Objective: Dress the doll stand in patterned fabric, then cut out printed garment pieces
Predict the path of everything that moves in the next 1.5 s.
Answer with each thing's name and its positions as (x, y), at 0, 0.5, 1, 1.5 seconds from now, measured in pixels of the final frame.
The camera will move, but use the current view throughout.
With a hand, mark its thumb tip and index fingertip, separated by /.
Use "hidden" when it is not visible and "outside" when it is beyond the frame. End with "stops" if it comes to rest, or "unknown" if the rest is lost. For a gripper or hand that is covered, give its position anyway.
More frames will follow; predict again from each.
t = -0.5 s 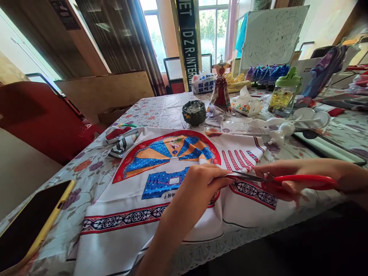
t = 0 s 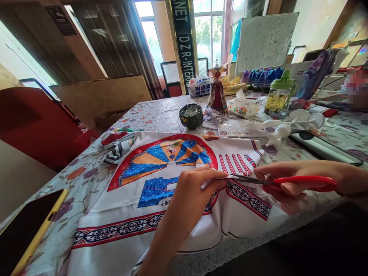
red-handled scissors: (267, 181) (260, 178) (248, 177) (251, 182)
white fabric printed with garment pieces: (171, 192) (170, 189) (166, 182) (165, 184)
left hand: (226, 181)/(233, 178) (220, 180)/(226, 176) (210, 181)/(215, 176) (219, 188)/(218, 176)

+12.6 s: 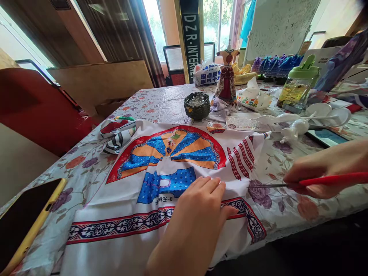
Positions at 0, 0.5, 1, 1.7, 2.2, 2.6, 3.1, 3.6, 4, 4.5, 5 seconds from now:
red-handled scissors: hidden hidden (262, 189) (261, 189) (272, 188) (275, 190) (277, 191) (279, 193) (281, 195) stops
left hand: (232, 207)/(228, 188) (232, 213)/(228, 194) (208, 212)/(205, 183) (229, 213)/(223, 191) (232, 199)/(232, 193) (239, 200)/(236, 192) (244, 199)/(240, 196) (245, 202)/(243, 202) (245, 204)/(244, 202) stops

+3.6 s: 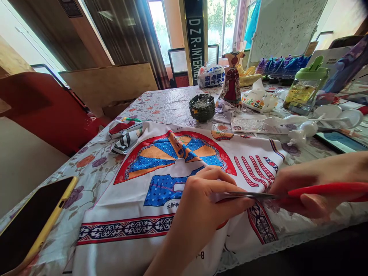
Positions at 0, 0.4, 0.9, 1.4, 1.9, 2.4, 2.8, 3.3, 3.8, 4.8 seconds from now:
red-handled scissors: (289, 196) (291, 198) (291, 198) (293, 198) (292, 199) (292, 200) stops
left hand: (255, 204)/(252, 204) (254, 206)/(253, 204) (255, 206)/(254, 205) (255, 208)/(254, 204) (255, 207)/(253, 202) (259, 208)/(254, 204) (259, 209)/(254, 204) (261, 210)/(256, 208) (261, 215)/(257, 200) (256, 210)/(256, 207)
right hand: (316, 224)/(296, 211) (321, 224)/(299, 209) (326, 225)/(306, 212) (322, 222)/(301, 211) (326, 220)/(305, 216) (324, 224)/(304, 214) (326, 225)/(301, 213) (320, 225)/(303, 216) (327, 225)/(312, 218) (319, 230)/(317, 219)

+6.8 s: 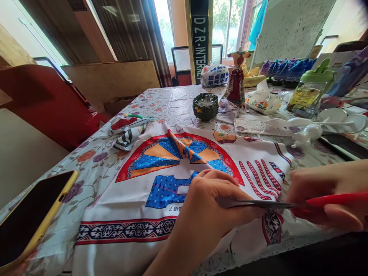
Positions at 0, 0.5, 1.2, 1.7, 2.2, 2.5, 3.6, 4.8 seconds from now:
left hand: (266, 215)/(264, 214) (270, 217)/(266, 212) (261, 222)/(255, 198) (260, 217)/(259, 215) (263, 218)/(262, 217) (263, 216)/(260, 214) (266, 220)/(261, 219) (254, 220)/(252, 203)

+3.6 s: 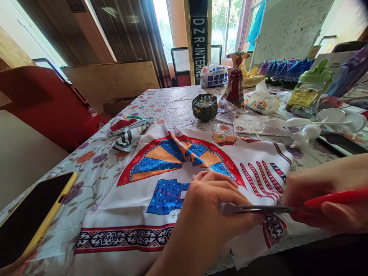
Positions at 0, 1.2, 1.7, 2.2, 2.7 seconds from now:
white fabric printed with garment pieces: (178, 196) (177, 196) (171, 193) (175, 194) (177, 195)
left hand: (264, 219)/(260, 219) (253, 220)/(251, 203) (248, 208)/(250, 204) (256, 211)/(257, 211) (260, 212)/(262, 213)

